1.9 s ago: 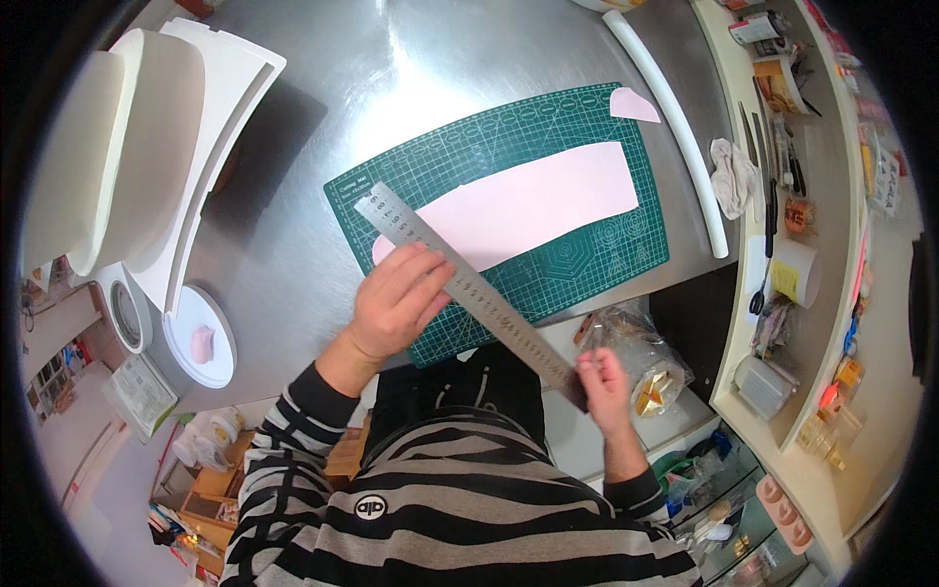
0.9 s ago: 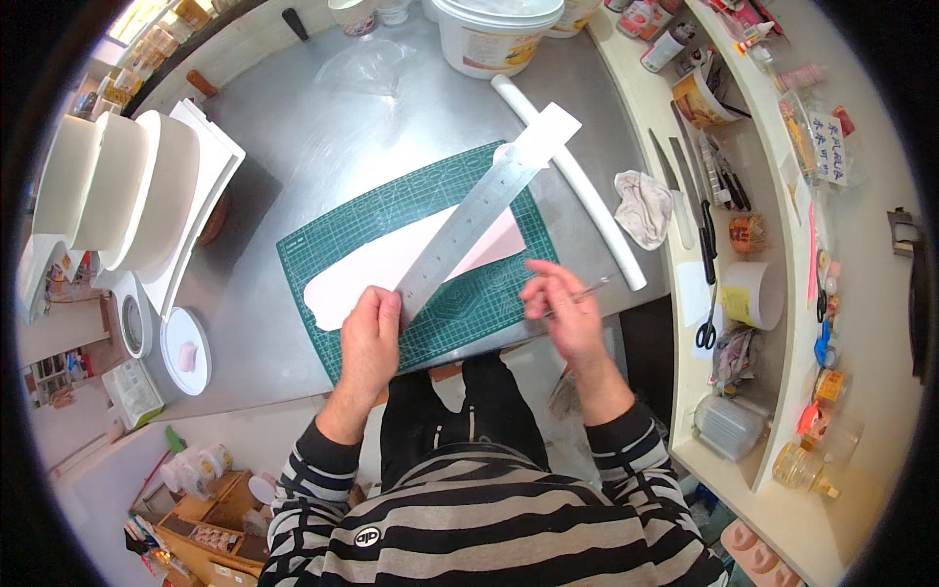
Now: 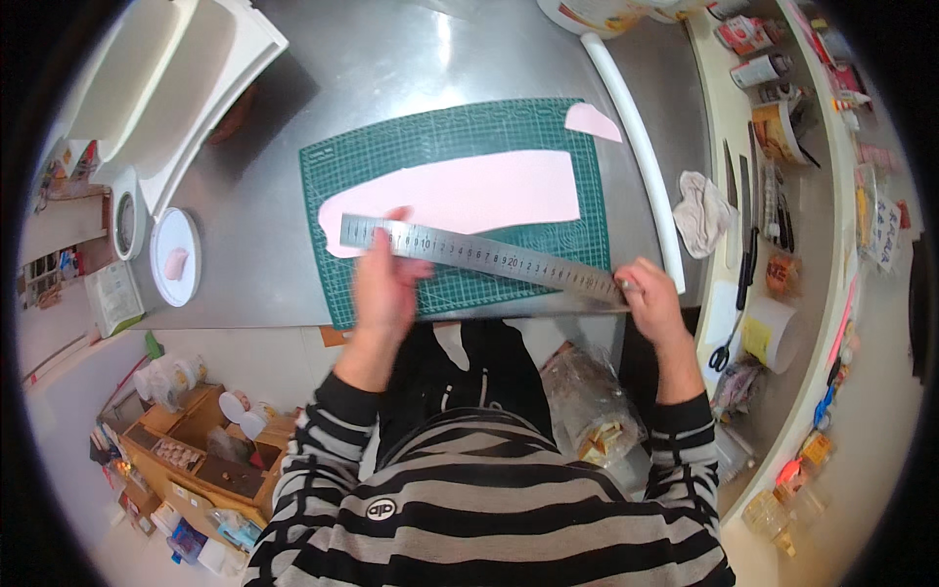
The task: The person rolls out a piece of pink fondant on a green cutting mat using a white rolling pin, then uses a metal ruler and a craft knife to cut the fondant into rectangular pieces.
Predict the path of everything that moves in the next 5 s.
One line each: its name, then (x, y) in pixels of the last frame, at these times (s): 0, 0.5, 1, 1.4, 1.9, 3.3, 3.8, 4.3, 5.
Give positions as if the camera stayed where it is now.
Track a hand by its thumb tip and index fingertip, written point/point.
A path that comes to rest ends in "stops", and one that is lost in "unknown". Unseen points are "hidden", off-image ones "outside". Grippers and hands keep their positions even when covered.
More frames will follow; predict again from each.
metal ruler: (491, 258) (510, 237) (545, 237) (558, 235) stops
craft knife: (628, 286) (664, 223) (679, 228) (690, 231) hidden hidden (689, 237) stops
left hand: (383, 230)/(409, 211) (377, 266)/(386, 255) (424, 270)/(404, 241) (440, 269)/(417, 240) (444, 276)/(422, 247) (455, 276)/(432, 245) (436, 275)/(415, 248) (429, 274)/(410, 250) (436, 276)/(418, 257)
right hand: (620, 276)/(618, 274) (640, 222)/(630, 208) (656, 230)/(660, 212) (670, 226)/(674, 214) (667, 230)/(667, 220) stops

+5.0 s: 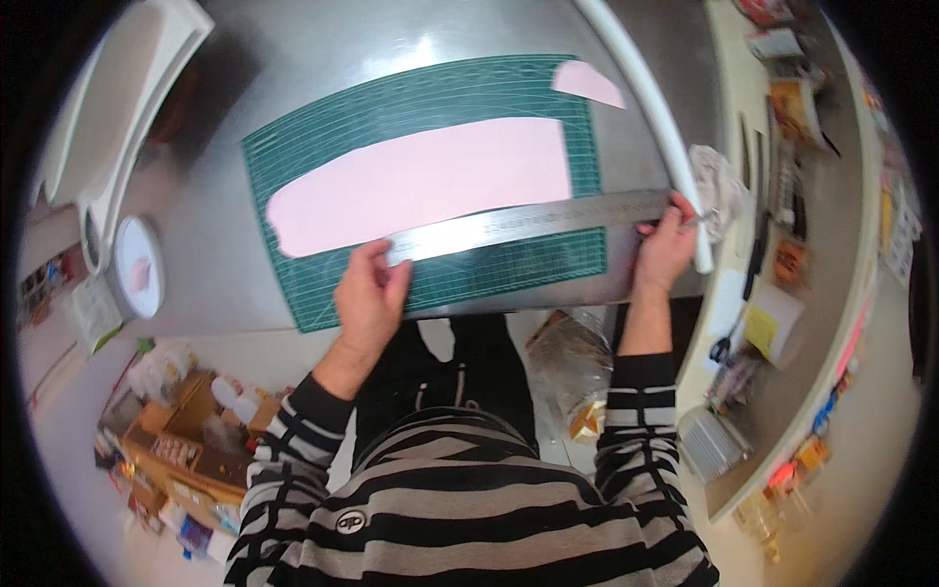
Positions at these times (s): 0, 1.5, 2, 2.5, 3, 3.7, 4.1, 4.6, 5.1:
metal ruler: (540, 219) (532, 222) (538, 222) (542, 224) (448, 311) (369, 258) stops
craft knife: (695, 219) (690, 219) (699, 225) (709, 234) (633, 396) (452, 397) stops
left hand: (405, 265)/(384, 245) (395, 269)/(375, 251) (406, 270)/(382, 251) (407, 268)/(385, 250) (341, 278)/(319, 232) (341, 244)/(359, 195) (347, 250)/(358, 193) (349, 255)/(360, 195) (351, 257)/(361, 194)
right hand: (675, 208)/(671, 194) (668, 207)/(662, 194) (675, 209)/(670, 197) (687, 215)/(683, 197) (596, 395)/(597, 362) (419, 394)/(417, 368) (415, 392)/(413, 366) (416, 392)/(414, 368) (429, 388)/(430, 367)

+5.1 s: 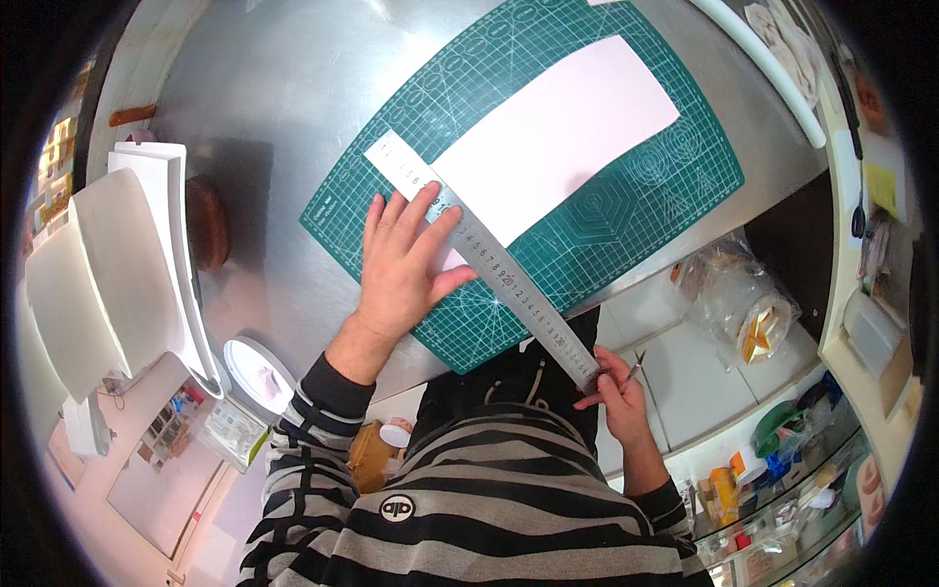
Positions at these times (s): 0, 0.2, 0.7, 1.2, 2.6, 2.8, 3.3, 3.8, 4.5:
metal ruler: (493, 264) (497, 264) (497, 257) (500, 259) (581, 198) (698, 116) (699, 69) (702, 71) outside
craft knife: (632, 371) (660, 350) (493, 196) (473, 189) hidden (769, 238) (785, 145) (786, 144) (751, 55)
broad pink fondant piece with rounded end: hidden hidden hidden hidden (408, 249) (432, 238) (376, 251) (355, 216) (318, 136)
left hand: (478, 278)/(455, 211) (479, 279)/(458, 210) (483, 272)/(466, 210) (487, 271)/(474, 205) (439, 283)/(374, 237) (416, 261)/(373, 239) (391, 271)/(376, 270) (345, 247)/(347, 245) (508, 345)/(502, 292)
right hand: (606, 372)/(598, 349) (642, 357)/(641, 341) (518, 233)/(509, 201) (484, 206)/(483, 182) (647, 312)/(637, 318) (749, 243)/(739, 256) (771, 154)/(767, 162) (774, 152)/(770, 167) (737, 62)/(730, 82)

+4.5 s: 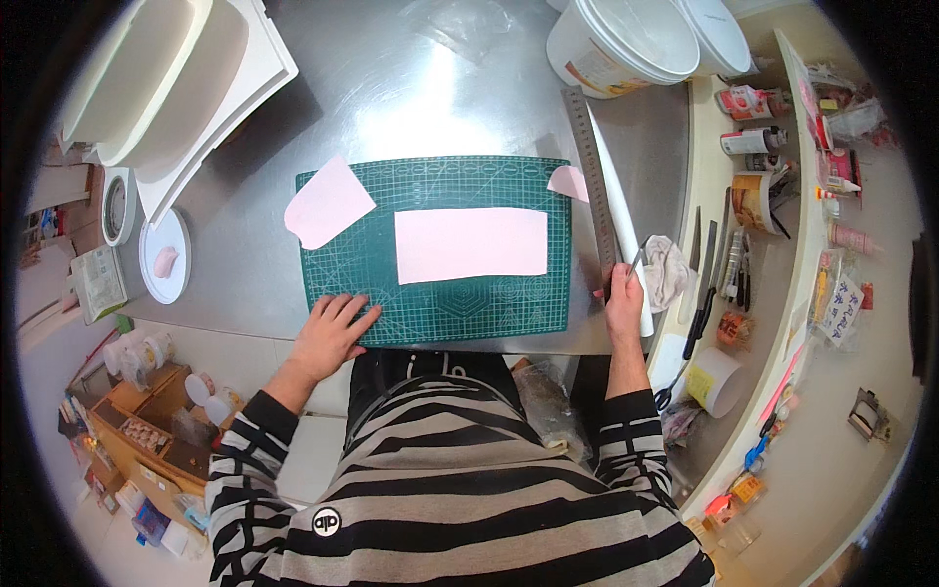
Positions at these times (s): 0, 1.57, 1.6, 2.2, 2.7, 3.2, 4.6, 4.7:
metal ruler: (596, 191) (504, 217) (493, 223) (462, 250) (465, 253) (477, 266) (468, 244) (468, 243)
craft knife: (634, 264) (594, 270) (585, 272) (561, 284) (566, 290) (588, 321) (570, 216) (499, 168)
green cutting mat: (437, 249) (415, 243) stops
left hand: (357, 349)/(377, 311) (322, 231)/(310, 206) (347, 240)/(338, 213) (442, 257)/(429, 225) (440, 256)/(426, 222) (427, 253)/(416, 222) (453, 254)/(441, 221) (454, 253)/(440, 221)
right hand: (619, 264)/(606, 272) (580, 279)/(577, 286) (574, 281)/(572, 288) (553, 291)/(548, 285) (562, 301)/(556, 289) (578, 325)/(574, 310) (556, 222)/(552, 216) (496, 175)/(489, 169)

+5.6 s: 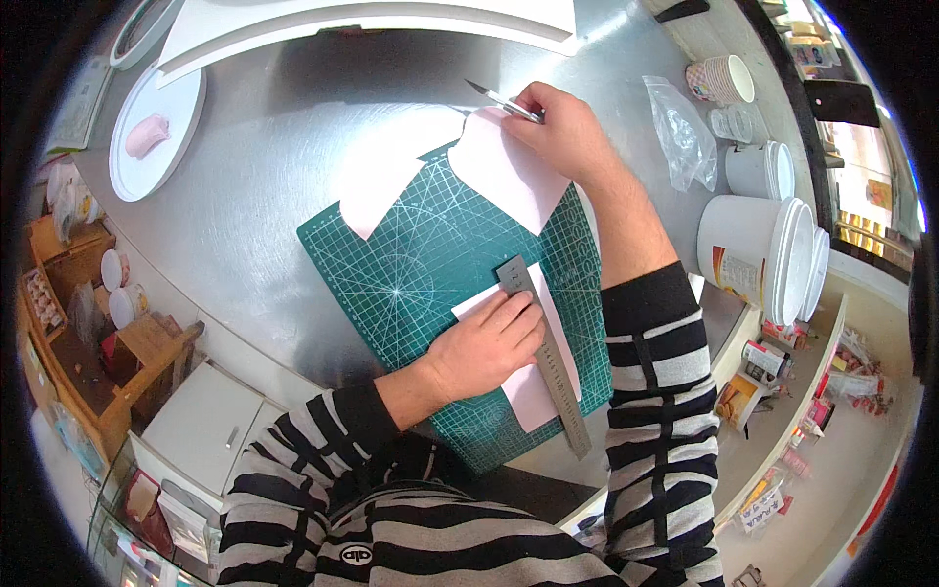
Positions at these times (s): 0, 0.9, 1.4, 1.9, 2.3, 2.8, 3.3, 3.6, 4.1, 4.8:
metal ruler: (547, 357) (548, 359) (530, 354) (517, 359) (523, 371) (523, 371) (540, 368) (539, 346) (524, 299) (546, 356)
craft knife: (506, 104) (660, 314) (598, 454) (590, 461) (577, 464) (580, 462) (617, 423) (591, 331) (540, 292) (552, 313)
broad pink fondant piece with rounded end: (509, 166) (531, 166) stops
left hand: (526, 358)/(537, 322) (524, 362)/(535, 325) (519, 358)/(532, 319) (503, 353)/(520, 318) (489, 336)/(508, 305) (486, 337)/(508, 306) (500, 344)/(517, 314) (511, 351)/(528, 318) (520, 353)/(535, 322) (521, 352)/(537, 319)
right hand: (511, 121)/(517, 112) (634, 302)/(629, 299) (591, 440)/(586, 445) (574, 450)/(574, 452) (565, 449)/(567, 447) (567, 446)/(568, 447) (611, 439)/(615, 420) (599, 365)/(595, 341) (552, 310)/(550, 293) (568, 338)/(565, 327)

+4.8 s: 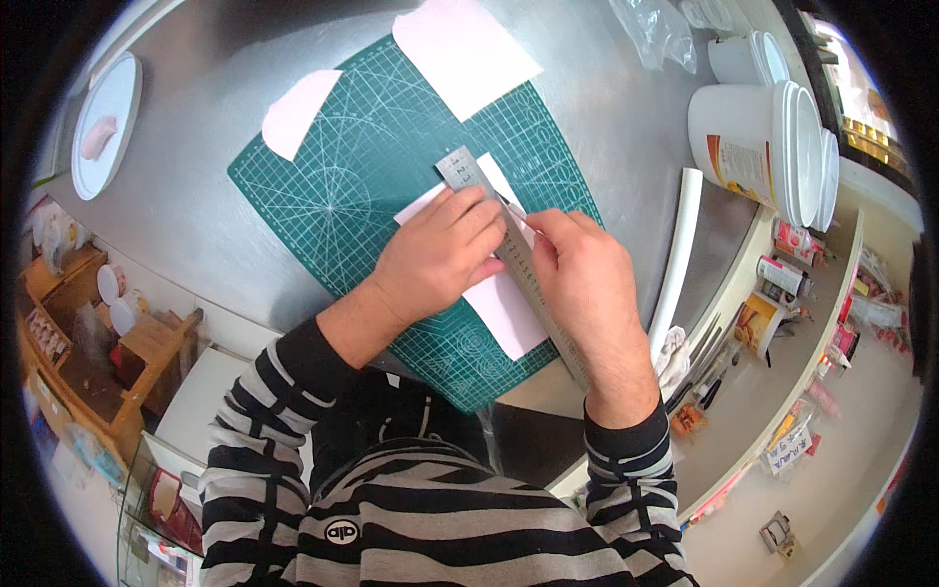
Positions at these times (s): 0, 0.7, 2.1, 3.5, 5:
metal ruler: (521, 267) (524, 270) (637, 264) (380, 300) (344, 222)
craft knife: (518, 214) (573, 312) (623, 369) (395, 426) (251, 314)
thin pink fondant strip: hidden (525, 222) (558, 265) (286, 151) hidden
left hand: (492, 266)/(503, 224) (489, 262)/(498, 221) (536, 252)/(538, 243) (356, 279)/(381, 245) (344, 185)/(396, 202)
right hand: (542, 241)/(538, 229) (596, 337)/(589, 323) (608, 355)/(603, 349) (368, 420)/(395, 390) (241, 300)/(279, 307)

